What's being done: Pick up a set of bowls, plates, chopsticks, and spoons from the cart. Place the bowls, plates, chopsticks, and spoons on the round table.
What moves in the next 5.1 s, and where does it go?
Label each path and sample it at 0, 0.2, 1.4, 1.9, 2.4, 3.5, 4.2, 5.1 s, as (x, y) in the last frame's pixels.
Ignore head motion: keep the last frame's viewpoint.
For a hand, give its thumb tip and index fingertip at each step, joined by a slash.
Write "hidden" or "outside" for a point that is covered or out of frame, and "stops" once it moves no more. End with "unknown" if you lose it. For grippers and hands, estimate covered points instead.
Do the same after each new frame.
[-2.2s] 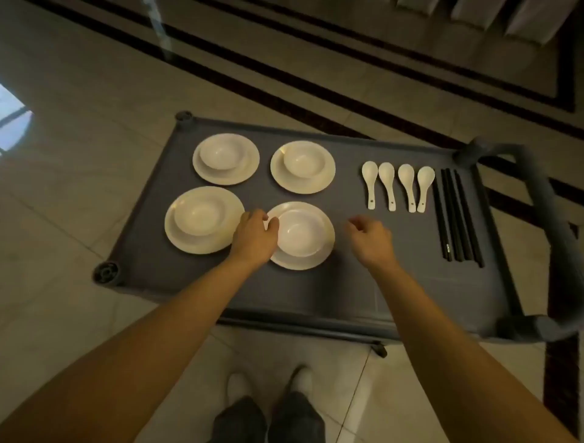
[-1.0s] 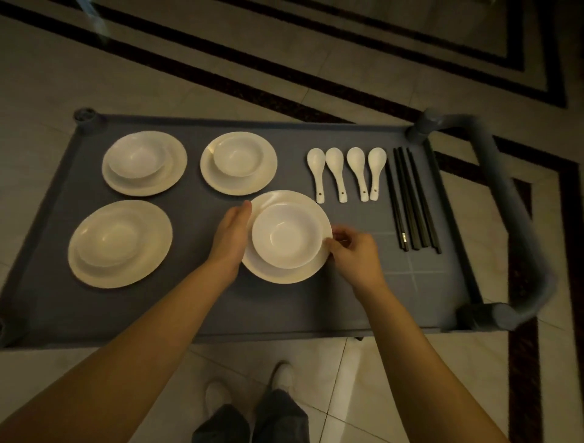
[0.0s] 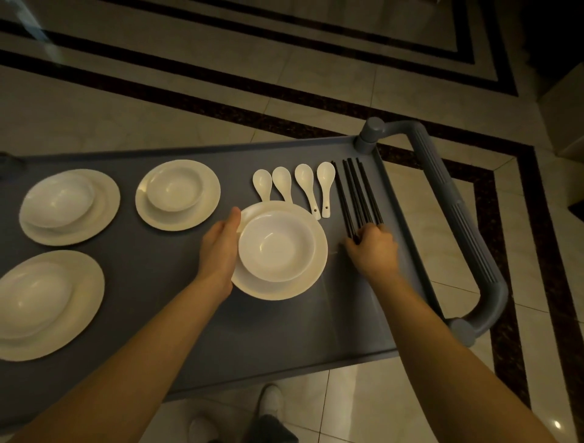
white plate with bowl: (278, 249) (276, 247) (267, 248) (265, 248) (252, 238) (192, 210) outside hidden
pair of black chopsticks: (344, 201) (344, 201) (341, 220) (358, 202) (340, 179) (278, 121) outside hidden
white ceramic spoon: (326, 185) (326, 185) (326, 185) (326, 185) (326, 185) (258, 153) outside hidden
left hand: (236, 210)/(246, 218) (233, 207)/(243, 215) (218, 209)/(226, 211) (217, 207)/(230, 213) (197, 199)/(210, 207) (122, 182)/(134, 185) unknown
right hand: (346, 239)/(359, 237) (349, 235)/(360, 237) (336, 239)/(338, 248) (352, 227)/(347, 226) (326, 197)/(335, 207) (247, 159)/(246, 178) unknown

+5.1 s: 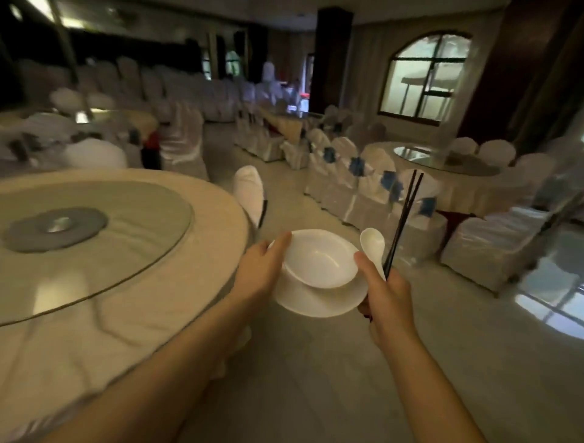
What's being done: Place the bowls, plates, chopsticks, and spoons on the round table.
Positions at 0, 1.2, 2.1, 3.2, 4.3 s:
white plate with bowl: (320, 269) outside outside stops
pair of black chopsticks: (397, 237) (0, 269) (54, 308) (33, 306) (40, 324)
white ceramic spoon: (374, 249) outside (38, 329) (27, 317) (5, 357)
left hand: (287, 227)/(285, 243) outside outside outside outside
right hand: (356, 256)/(356, 269) outside (31, 337)/(38, 339) (34, 329)/(32, 336) (33, 328)/(40, 350)

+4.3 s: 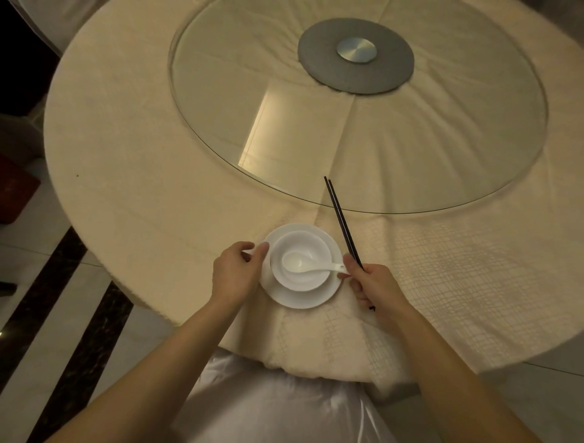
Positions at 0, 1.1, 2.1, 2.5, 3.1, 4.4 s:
pair of black chopsticks: (348, 239) (377, 291) (329, 283) (329, 283) (331, 292) hidden
left hand: (263, 242)/(255, 244) (349, 349)/(352, 359) (322, 342)/(320, 353) (319, 338)/(320, 349) (292, 288)/(279, 306) unknown
right hand: (347, 251)/(338, 276) (357, 315)/(351, 323) (324, 309)/(327, 310) (326, 309)/(327, 309) (365, 294)/(362, 302) unknown

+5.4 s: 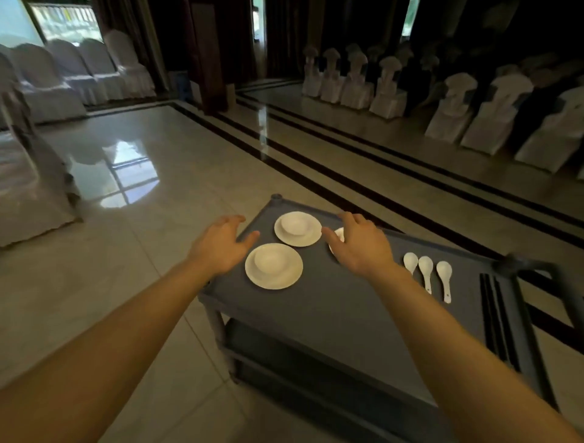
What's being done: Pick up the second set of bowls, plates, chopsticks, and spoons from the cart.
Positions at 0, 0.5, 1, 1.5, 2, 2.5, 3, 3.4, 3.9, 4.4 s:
white plate with bowl: (274, 265) (274, 265) (275, 264) (299, 259) (368, 271) (423, 278) (432, 273) (433, 270) (427, 271) (401, 257)
pair of black chopsticks: (488, 315) (488, 315) (488, 315) (488, 315) (488, 315) (488, 315) (488, 315) (487, 300) (488, 306) (469, 280)
left hand: (257, 231)/(242, 216) (249, 240)/(239, 238) (261, 237)/(258, 251) (286, 238)/(286, 245) (356, 240)/(357, 246) (409, 246)/(408, 252) (419, 241)/(417, 246) (420, 239)/(418, 243) (414, 240)/(412, 245) (388, 230)/(387, 233)
right hand: (325, 227)/(340, 219) (299, 258)/(309, 263) (299, 274)/(302, 274) (326, 268)/(327, 266) (400, 286)/(399, 278) (485, 303)/(487, 308) (484, 327)/(499, 333) (486, 322)/(498, 334) (484, 319)/(483, 331) (472, 293)/(462, 298)

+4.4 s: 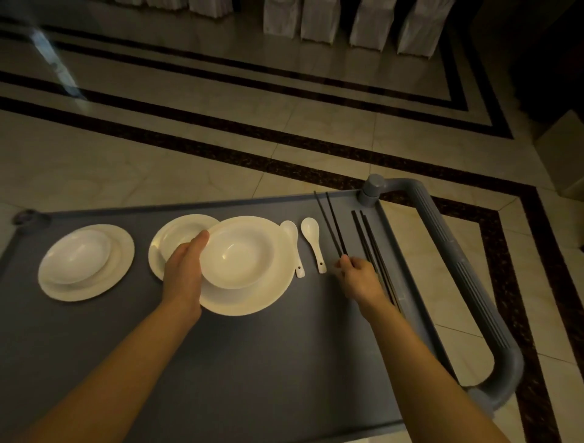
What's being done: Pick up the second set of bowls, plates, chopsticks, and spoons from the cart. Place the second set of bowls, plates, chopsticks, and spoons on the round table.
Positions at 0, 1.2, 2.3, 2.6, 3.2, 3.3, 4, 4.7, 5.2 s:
white plate with bowl: (243, 263) (225, 255) hidden hidden hidden hidden hidden hidden hidden
pair of black chopsticks: (337, 237) (310, 213) outside hidden hidden hidden hidden hidden hidden
white ceramic spoon: (313, 240) (300, 219) outside hidden hidden hidden hidden hidden hidden
left hand: (206, 232)/(208, 237) (178, 227)/(183, 233) unknown
right hand: (343, 257)/(335, 267) (298, 230)/(292, 235) outside unknown

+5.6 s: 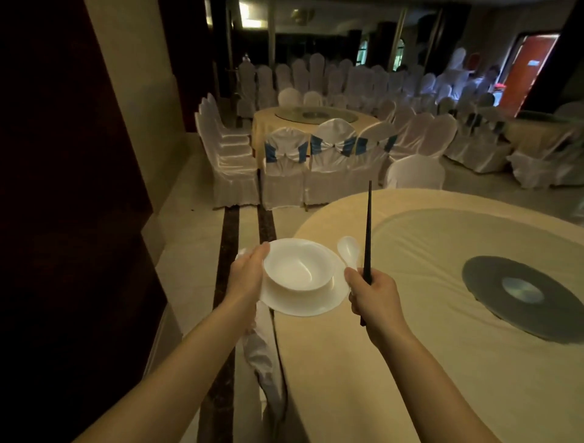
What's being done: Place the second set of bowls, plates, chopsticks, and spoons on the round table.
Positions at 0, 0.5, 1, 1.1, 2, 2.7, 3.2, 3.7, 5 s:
white plate with bowl: (301, 274) (318, 223) (333, 251) (332, 262) (333, 309) stops
pair of black chopsticks: (368, 252) (370, 222) (376, 264) (372, 276) (365, 330) (351, 309) (355, 313) (354, 317) (337, 335)
white ceramic spoon: (349, 256) (361, 230) (368, 272) (365, 283) (357, 334) (331, 307) (333, 309) stops
left hand: (266, 243)/(270, 250) (305, 201)/(310, 208) (336, 231)/(335, 238) (335, 241)/(334, 248) (343, 289)/(334, 294) (331, 286)/(329, 291) (330, 288)/(330, 292) (331, 285)/(327, 290) (301, 337)/(300, 343)
right hand: (349, 273)/(354, 285) (351, 235)/(351, 248) (354, 270)/(349, 279) (350, 281)/(345, 290) (345, 334)/(339, 338) (333, 312)/(329, 318) (337, 314)/(335, 320) (350, 316)/(336, 324) (316, 334)/(316, 338)

